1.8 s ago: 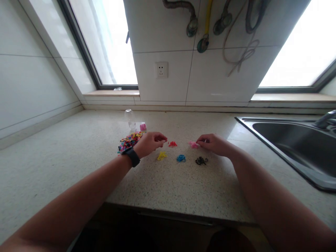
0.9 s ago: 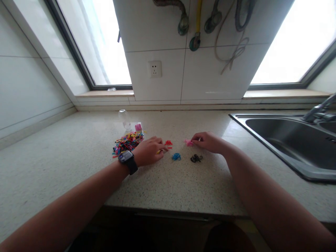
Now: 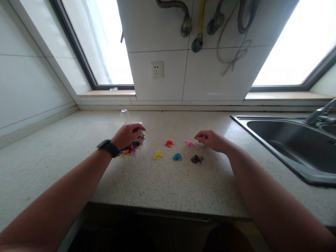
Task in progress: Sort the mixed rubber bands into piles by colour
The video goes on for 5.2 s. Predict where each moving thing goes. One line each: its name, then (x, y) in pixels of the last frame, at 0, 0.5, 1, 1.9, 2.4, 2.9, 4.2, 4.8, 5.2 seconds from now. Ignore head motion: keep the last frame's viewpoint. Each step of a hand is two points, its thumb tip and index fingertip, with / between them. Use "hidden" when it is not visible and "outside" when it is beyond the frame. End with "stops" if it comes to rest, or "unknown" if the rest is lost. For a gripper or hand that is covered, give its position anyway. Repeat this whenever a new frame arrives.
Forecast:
pink rubber band: hidden hidden hidden (136, 153) (139, 150) (162, 142) (172, 143) (181, 138) (189, 141)
left hand: (141, 131)/(144, 131) (117, 132)/(120, 132) (120, 133)/(123, 134) (121, 133)/(124, 133) (121, 132)/(124, 133) (121, 133)/(124, 134) stops
right hand: (197, 139)/(195, 140) (198, 139)/(196, 140) (180, 133)/(179, 134) (135, 152)/(139, 152) (140, 150)/(141, 151) (163, 143)/(165, 145) (174, 144)/(175, 144) (184, 139)/(184, 138) (193, 141)/(193, 141)

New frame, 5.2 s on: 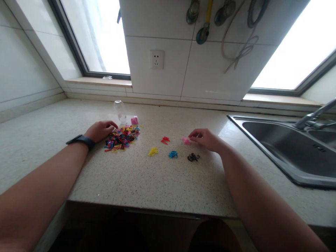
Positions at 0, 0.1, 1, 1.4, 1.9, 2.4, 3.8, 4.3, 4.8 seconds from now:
pink rubber band: hidden hidden hidden hidden hidden hidden (162, 133) (181, 147) (192, 141)
left hand: (113, 128)/(116, 129) (113, 128)/(116, 129) (113, 128)/(116, 128) (114, 128)/(116, 129) (114, 128)/(116, 129) (121, 125)/(124, 126) (161, 133)/(160, 136) (180, 148)/(180, 148) (179, 148)/(188, 139)
right hand: (190, 138)/(190, 138) (190, 138)/(189, 138) (187, 137)/(186, 137) (172, 139)/(171, 139) (187, 133)/(187, 133) (194, 133)/(193, 135) stops

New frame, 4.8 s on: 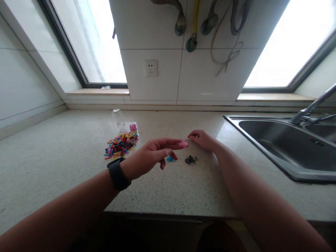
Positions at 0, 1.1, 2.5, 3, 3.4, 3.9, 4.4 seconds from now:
yellow rubber band: hidden hidden hidden (142, 133) (149, 131) (169, 141) (162, 147)
left hand: (174, 152)/(182, 142) (175, 146)/(183, 141) (167, 192)/(171, 191) stops
right hand: (190, 138)/(188, 138) (191, 139)/(188, 139) (149, 132)/(150, 132) (143, 133)/(144, 133) (150, 132)/(151, 132) (171, 143)/(172, 144) (167, 149)/(167, 149)

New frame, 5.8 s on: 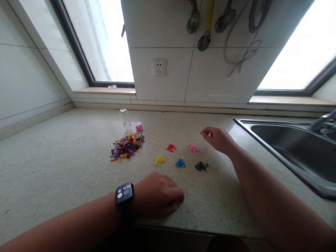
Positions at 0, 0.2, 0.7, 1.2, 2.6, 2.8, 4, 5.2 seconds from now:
black rubber band: hidden hidden hidden hidden hidden hidden (148, 141) (205, 166)
left hand: (175, 202)/(178, 203) (175, 202)/(178, 203) (149, 149)/(152, 149) (138, 146)/(138, 145) (136, 146)/(133, 145) (136, 145)/(133, 144) (147, 143)/(143, 146) (203, 169)/(196, 167)

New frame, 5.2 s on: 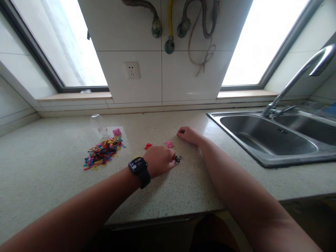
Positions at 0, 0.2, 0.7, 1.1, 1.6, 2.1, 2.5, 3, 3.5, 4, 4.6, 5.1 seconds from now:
blue rubber band: (124, 146) (124, 146) (124, 146) (124, 146) (124, 146) (124, 146) (126, 144) (152, 138) (159, 139) (156, 144) (158, 157) (157, 159)
left hand: (175, 161)/(171, 161) (175, 161)/(171, 161) (158, 192)/(158, 192) (151, 212)/(154, 213) (151, 216)/(156, 213) (153, 215)/(157, 211) (153, 216)/(156, 211) (152, 215)/(156, 212) stops
right hand: (178, 134)/(178, 135) (178, 134)/(178, 135) (178, 135)/(178, 135) (179, 135)/(178, 136) (167, 130)/(167, 131) (127, 145)/(128, 144) (129, 144)/(130, 144) (153, 141)/(156, 142) (161, 141)/(163, 143) (159, 146)/(161, 147) (162, 158)/(162, 158) (162, 156)/(162, 156)

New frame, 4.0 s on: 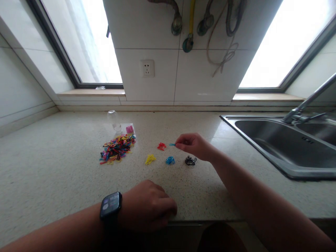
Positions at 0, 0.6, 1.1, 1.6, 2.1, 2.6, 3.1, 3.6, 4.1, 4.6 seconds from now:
blue rubber band: (172, 144) (172, 158) (170, 159) hidden hidden hidden hidden hidden hidden hidden
left hand: (168, 216)/(173, 216) (167, 215)/(172, 215) (167, 215)/(171, 216) (167, 215)/(172, 215) (161, 193)/(166, 193) (126, 143)/(125, 142) (127, 146)/(124, 144) (127, 147)/(124, 146) (126, 146)/(123, 146) (131, 145)/(128, 145)
right hand: (176, 147)/(176, 148) (176, 159)/(176, 158) (177, 157)/(176, 157) (190, 138)/(189, 139) (190, 142)/(188, 142) stops

